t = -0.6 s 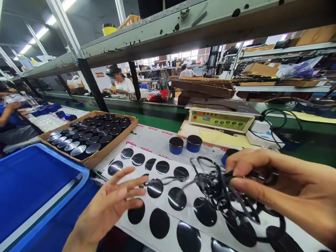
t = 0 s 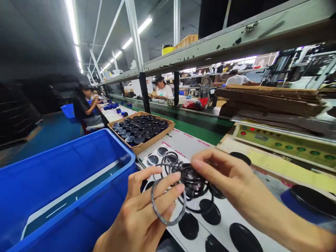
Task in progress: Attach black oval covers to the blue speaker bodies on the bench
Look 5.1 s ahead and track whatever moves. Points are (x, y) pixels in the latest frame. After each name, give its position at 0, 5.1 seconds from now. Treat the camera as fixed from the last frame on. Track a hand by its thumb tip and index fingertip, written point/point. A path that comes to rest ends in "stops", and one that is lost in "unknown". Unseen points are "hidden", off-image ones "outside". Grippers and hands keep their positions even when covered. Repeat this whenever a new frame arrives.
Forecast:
left hand: (167, 198)/(184, 187) outside

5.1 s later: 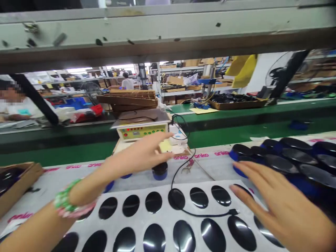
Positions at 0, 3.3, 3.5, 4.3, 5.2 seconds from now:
blue speaker body with black top: (108, 186) outside outside outside outside
left hand: (176, 157)/(177, 136) outside/(117, 232) outside/(119, 234) outside/(112, 236) outside/(115, 234)

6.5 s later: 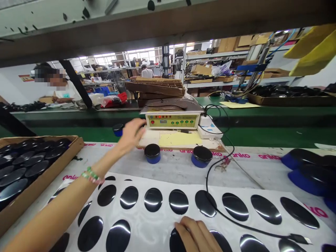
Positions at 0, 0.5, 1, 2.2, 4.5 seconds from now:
blue speaker body with black top: (152, 153) (149, 226) (155, 232) (146, 234) (131, 132)
blue speaker body with black top: (201, 157) (201, 157) (201, 157) (201, 157) (224, 214)
black oval cover: (178, 241) (184, 247) (210, 235) (149, 231) (131, 128)
black USB cable: (218, 211) (218, 211) (218, 211) (218, 211) (246, 181)
left hand: (149, 138)/(148, 131) (153, 231)/(143, 200) (166, 248)/(142, 197) (163, 246)/(141, 201) outside/(237, 175)

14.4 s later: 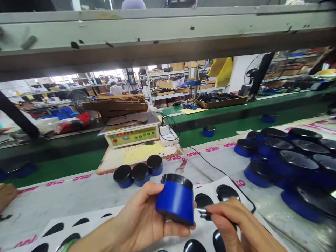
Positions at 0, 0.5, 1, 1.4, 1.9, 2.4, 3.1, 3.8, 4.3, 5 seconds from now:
blue speaker body with black top: (176, 200) (138, 230) (138, 222) (161, 223) (149, 219) (118, 194) (103, 182) stops
blue speaker body with black top: (209, 131) (209, 131) (209, 131) (209, 131) (209, 131) (209, 131) (135, 194) (100, 222) (105, 227) (154, 211)
black USB cable: hidden (217, 208) (220, 216) (221, 202) (219, 208) (213, 174) (152, 141) (158, 172) (173, 181) (191, 182)
left hand: (164, 181)/(190, 192) (129, 193)/(153, 192) outside/(142, 185) (154, 247)/outside (145, 244)/(155, 231) unknown

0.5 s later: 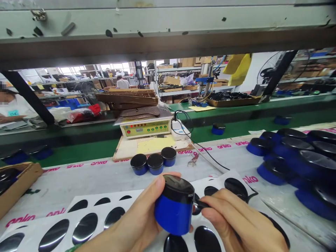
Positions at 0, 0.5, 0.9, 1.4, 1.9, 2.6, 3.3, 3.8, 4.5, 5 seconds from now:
blue speaker body with black top: (175, 204) (173, 198) (193, 201) (189, 194) (144, 176) (121, 167) stops
blue speaker body with black top: (218, 129) (218, 129) (218, 129) (218, 129) (218, 129) (172, 173) (153, 189) (159, 193) (185, 191) hidden
black USB cable: (252, 190) (254, 198) (251, 187) (250, 192) (226, 169) (182, 129) (195, 155) (204, 166) (215, 170) hidden
left hand: (162, 173)/(179, 176) (192, 225)/(168, 170) (187, 220)/(198, 229) (185, 214)/(193, 205) unknown
right hand: (205, 206)/(198, 202) (202, 208)/(193, 204) (208, 215)/(194, 199) (212, 212)/(197, 205) (212, 124)/(215, 127) (185, 173)/(191, 162) (188, 186)/(185, 193) (188, 190)/(183, 203) (211, 201)/(208, 208) unknown

